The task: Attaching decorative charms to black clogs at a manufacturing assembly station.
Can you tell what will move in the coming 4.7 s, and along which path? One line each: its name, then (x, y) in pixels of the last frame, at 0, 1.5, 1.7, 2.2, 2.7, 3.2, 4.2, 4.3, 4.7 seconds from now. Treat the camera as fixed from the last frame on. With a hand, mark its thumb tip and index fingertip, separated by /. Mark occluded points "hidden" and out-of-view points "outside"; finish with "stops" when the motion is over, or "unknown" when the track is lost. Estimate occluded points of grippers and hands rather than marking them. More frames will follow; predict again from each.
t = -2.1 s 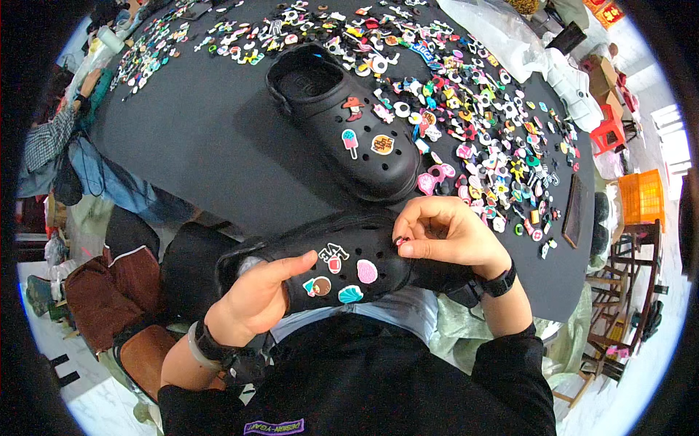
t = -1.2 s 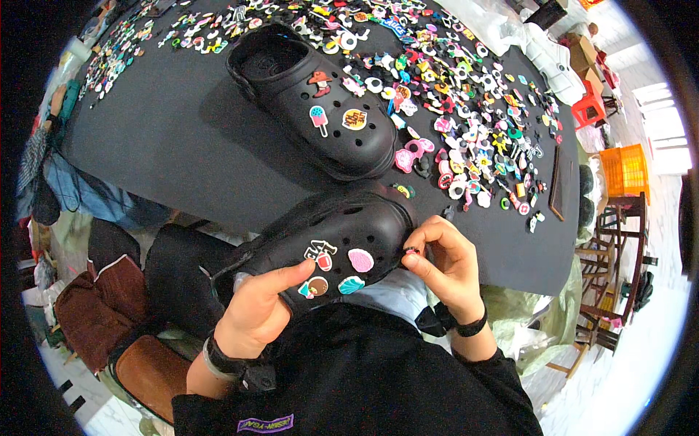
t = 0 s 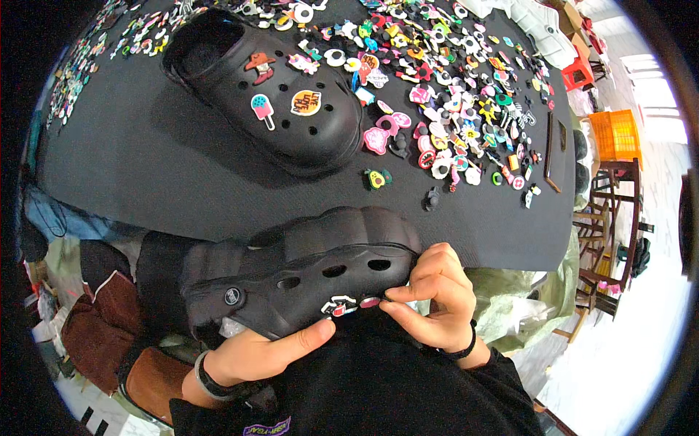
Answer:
black clog with shell and LOVE charms: (306, 272) (304, 261) (303, 261) (302, 261) (294, 264) (294, 264) (291, 249) (290, 246) (302, 250)
small dark red charm: (387, 299) (349, 295) (353, 297) (343, 295) (338, 288) (341, 293) (341, 258) (336, 257) (428, 183)
left hand: (332, 329)/(344, 292) (304, 310)/(318, 279) (308, 310)/(321, 277) (314, 314)/(328, 284) (312, 313)/(326, 283) (313, 321)/(324, 285) (311, 283)/(327, 248) (312, 283)/(325, 245) (312, 283)/(313, 261)
right hand: (382, 305)/(396, 296) (348, 301)/(367, 293) (354, 306)/(373, 296) (351, 300)/(365, 300) (350, 297)/(365, 290) (351, 299)/(342, 269) (347, 267)/(336, 228) (350, 273)/(344, 254) (435, 196)/(434, 180)

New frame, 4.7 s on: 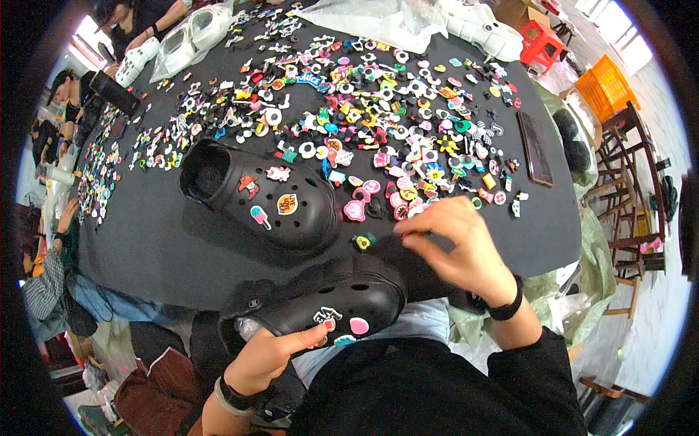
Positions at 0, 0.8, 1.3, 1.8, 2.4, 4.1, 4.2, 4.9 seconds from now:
round pink and white striped charm: hidden hidden hidden (417, 189) (361, 297) (347, 285) (348, 286) (343, 297)
left hand: (328, 331)/(328, 314) (324, 322)/(327, 310) (329, 327)/(330, 301) (337, 320)/(337, 307) (331, 319)/(338, 300) (334, 310)/(345, 288) (333, 310)/(343, 292) (315, 322)/(323, 296)
right hand: (409, 242)/(404, 230) (444, 213)/(441, 202) (414, 188)/(410, 179) (427, 197)/(416, 182) (369, 302)/(361, 289) (351, 293)/(340, 268) (353, 293)/(343, 271) (347, 296)/(348, 285)

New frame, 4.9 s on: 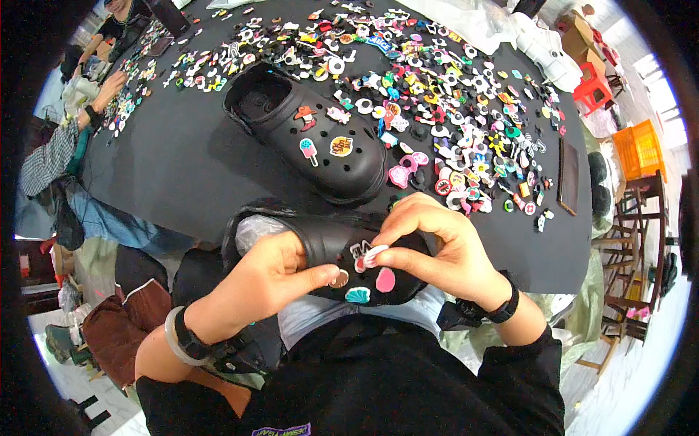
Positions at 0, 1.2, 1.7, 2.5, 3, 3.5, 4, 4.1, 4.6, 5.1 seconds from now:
black clog with shell and LOVE charms: (333, 253) (315, 249) (318, 249) (312, 251) (324, 245) (251, 240) (238, 229) (235, 227) (239, 214) (247, 203)
round pink and white striped charm: (376, 256) (340, 296) (337, 281) (337, 274) (342, 256) (245, 242) (223, 214) (225, 211) (255, 170) (258, 164)
left hand: (335, 277)/(348, 253) (345, 310)/(349, 274) (349, 290)/(352, 266) (348, 288)/(343, 260) (347, 266)/(348, 255) (253, 256)/(262, 235) (227, 224)/(233, 219) (233, 218)/(237, 215) (263, 174)/(257, 183) (264, 169)/(256, 177)
right hand: (379, 256)/(384, 245) (362, 301)/(365, 290) (374, 291)/(374, 275) (358, 294)/(359, 267) (353, 270)/(364, 252) (392, 272)/(392, 243) (386, 279)/(382, 258) (383, 281)/(379, 261) (390, 284)/(381, 261) (387, 264)/(386, 252)

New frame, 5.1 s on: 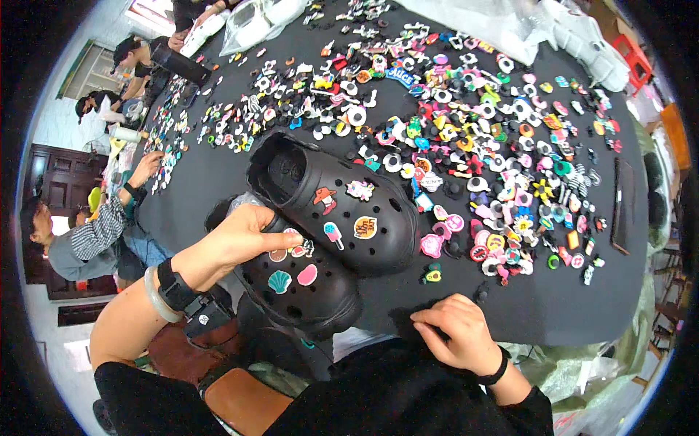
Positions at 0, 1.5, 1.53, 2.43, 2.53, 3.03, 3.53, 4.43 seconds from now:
black clog with shell and LOVE charms: (286, 268) (276, 290) (277, 289) (274, 288) (270, 287) (236, 233) (225, 240) (225, 240)
black clog with popsicle and unicorn charms: (334, 204) (334, 204) (334, 204) (334, 204) (334, 204) (334, 204) (338, 197) (345, 290)
round pink and white striped charm: (291, 234) (284, 280) (284, 278) (279, 282) (286, 283) (344, 288) (351, 314) (400, 320)
left hand: (296, 240)/(291, 246) (292, 286)/(286, 291) (292, 287)/(286, 291) (279, 293)/(279, 286) (274, 297)/(277, 288) (225, 213)/(223, 214) (321, 216)/(315, 191) (328, 317)/(341, 288)
right hand: (418, 327)/(417, 318) (284, 291)/(285, 274) (285, 291)/(286, 273) (280, 290)/(281, 274) (282, 287)/(291, 277) (338, 297)/(333, 286) (349, 313)/(347, 311) (399, 323)/(396, 317)

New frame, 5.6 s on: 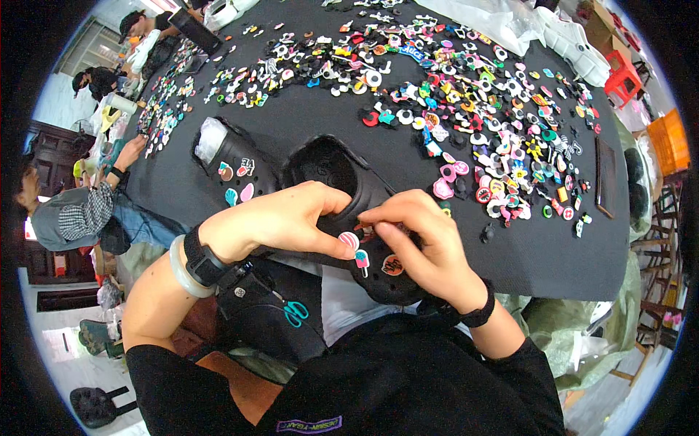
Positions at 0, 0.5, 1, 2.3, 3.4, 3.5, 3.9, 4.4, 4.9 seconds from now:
black clog with popsicle and unicorn charms: (356, 220) (364, 220) (362, 210) (364, 211) (365, 214) (366, 212) (363, 215) (368, 210) (368, 207)
left hand: (352, 257)/(351, 233) (351, 257)/(356, 229) (343, 260)/(317, 234) (342, 258)/(340, 239) (350, 257)/(310, 228) (354, 256)/(315, 231) (352, 254)/(318, 234) (341, 263)/(314, 242) (337, 256)/(309, 239)
right hand: (381, 231)/(371, 220) (432, 220)/(425, 208) (371, 276)/(359, 249) (409, 282)/(402, 270) (412, 276)/(409, 261) (413, 275)/(410, 260) (411, 271)/(408, 255) (407, 274)/(407, 253) (407, 275)/(405, 261)

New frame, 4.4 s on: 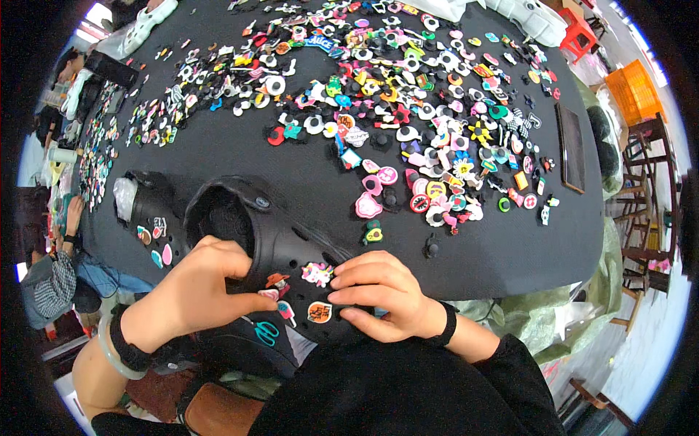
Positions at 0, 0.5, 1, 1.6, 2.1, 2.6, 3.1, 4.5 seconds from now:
black clog with popsicle and unicorn charms: (278, 259) (278, 256) (279, 260) (266, 253) (262, 252) (257, 254) (269, 249) (240, 193)
round pink and white striped charm: (269, 294) (268, 291) (266, 294) (238, 282) (241, 279) (249, 277) (263, 267) hidden
left hand: (271, 311)/(240, 295) (269, 301)/(235, 291) (272, 307)/(253, 288) (239, 298)/(213, 280) (244, 295)/(219, 276) (254, 290)/(220, 280) (267, 286)/(247, 263) (220, 206)/(210, 190)
right hand: (343, 311)/(332, 297) (340, 316)/(332, 306) (344, 308)/(337, 304) (339, 333)/(328, 326) (338, 322)/(334, 314) (342, 321)/(336, 316) (344, 314)/(338, 306) (399, 234)/(406, 230)

